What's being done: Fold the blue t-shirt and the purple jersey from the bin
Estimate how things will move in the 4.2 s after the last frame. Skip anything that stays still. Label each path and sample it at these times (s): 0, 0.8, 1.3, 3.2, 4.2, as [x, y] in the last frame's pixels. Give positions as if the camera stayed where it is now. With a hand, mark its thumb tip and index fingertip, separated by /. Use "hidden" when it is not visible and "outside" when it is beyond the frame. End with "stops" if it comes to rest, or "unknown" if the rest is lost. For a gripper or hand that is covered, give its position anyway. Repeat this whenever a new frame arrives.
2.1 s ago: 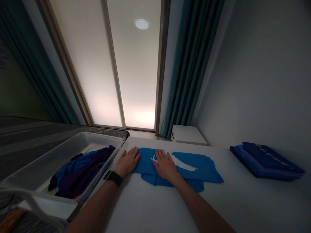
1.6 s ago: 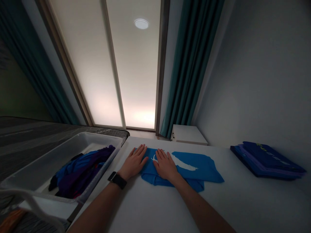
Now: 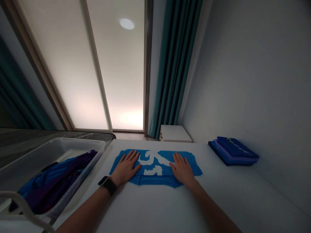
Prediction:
left hand: [141, 164]/[139, 153] [153, 168]/[156, 159] [194, 178]/[193, 173] [180, 157]/[182, 158] [176, 169]/[177, 167]
right hand: [170, 162]/[174, 154] [180, 160]/[179, 154] [192, 152]/[186, 150] [188, 151]/[184, 150] [184, 152]/[182, 150]

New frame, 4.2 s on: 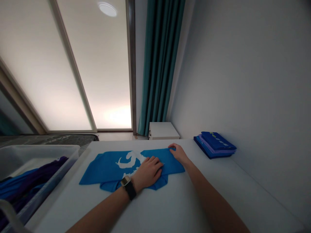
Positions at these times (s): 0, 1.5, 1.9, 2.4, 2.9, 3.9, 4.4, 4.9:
blue t-shirt with white print: [134, 168] [133, 169] [132, 170] [133, 169] [133, 169] [136, 168] [143, 166] [141, 166]
left hand: [162, 169]/[163, 167] [172, 150]/[171, 151] [172, 151]/[171, 150] [180, 165]/[177, 154] [175, 163]/[174, 153] [156, 163]/[156, 154] [120, 164]/[121, 154] [122, 171]/[126, 162]
right hand: [170, 150]/[168, 148] [178, 157]/[178, 152] [181, 163]/[179, 155] [186, 159]/[181, 154] [186, 159]/[181, 155] [168, 163]/[168, 153] [170, 160]/[169, 151] [161, 176]/[160, 177]

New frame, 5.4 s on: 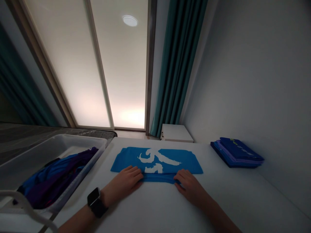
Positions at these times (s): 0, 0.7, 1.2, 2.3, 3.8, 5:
blue t-shirt with white print: [156, 163] [157, 167] [156, 167] [161, 136] [158, 154] [161, 170]
left hand: [140, 182]/[143, 181] [137, 171]/[142, 172] [134, 152]/[138, 149] [130, 136]/[132, 135] [149, 154]/[151, 146] unknown
right hand: [178, 183]/[174, 182] [180, 174]/[175, 175] [182, 155]/[177, 151] [193, 140]/[190, 139] [164, 156]/[162, 149] [160, 167]/[161, 158]

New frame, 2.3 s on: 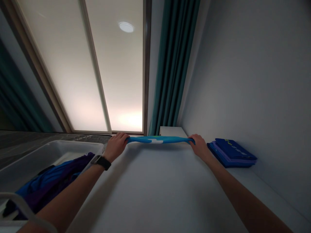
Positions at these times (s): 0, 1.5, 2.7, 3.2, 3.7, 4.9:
blue t-shirt with white print: [158, 139] [156, 157] [159, 173] [161, 176] [169, 184] [170, 185]
left hand: [128, 141]/[130, 139] [147, 157]/[149, 149] unknown
right hand: [189, 142]/[187, 141] [162, 159]/[160, 152] [158, 170]/[159, 161] [160, 173]/[162, 163] [164, 179]/[163, 168] [131, 180]/[126, 182]

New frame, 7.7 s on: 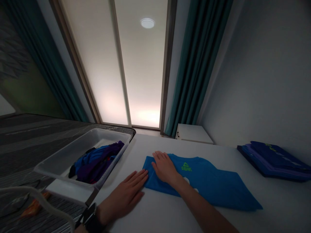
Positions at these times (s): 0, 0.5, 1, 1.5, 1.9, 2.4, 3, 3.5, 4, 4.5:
blue t-shirt with white print: [194, 181] [194, 181] [192, 180] [190, 179] [185, 177] [184, 177] [183, 177] [177, 175] [175, 174] [172, 174]
left hand: [142, 192]/[152, 177] [140, 198]/[150, 180] [162, 173]/[165, 158] [162, 172]/[162, 159] [150, 167]/[152, 156] [143, 159]/[145, 150] unknown
right hand: [153, 161]/[153, 154] [153, 163]/[154, 153] [167, 171]/[167, 159] [168, 170]/[169, 159] [168, 172]/[171, 161] [168, 172]/[170, 161] [168, 171]/[170, 160] [170, 171]/[171, 160] [181, 170]/[182, 159] [228, 179]/[218, 173]

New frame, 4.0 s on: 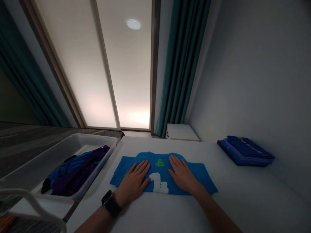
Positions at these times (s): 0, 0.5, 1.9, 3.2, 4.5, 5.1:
blue t-shirt with white print: [162, 174] [160, 174] [158, 175] [156, 175] [156, 174] [159, 175]
left hand: [150, 179]/[152, 164] [180, 167]/[186, 164] [190, 166]/[190, 166] [189, 166]/[191, 164] [190, 166]/[194, 167] [171, 150]/[173, 148]
right hand: [168, 169]/[170, 158] [209, 172]/[201, 167] [211, 190]/[212, 194] [209, 167]/[206, 161] [207, 175]/[204, 165] [207, 170]/[203, 165]

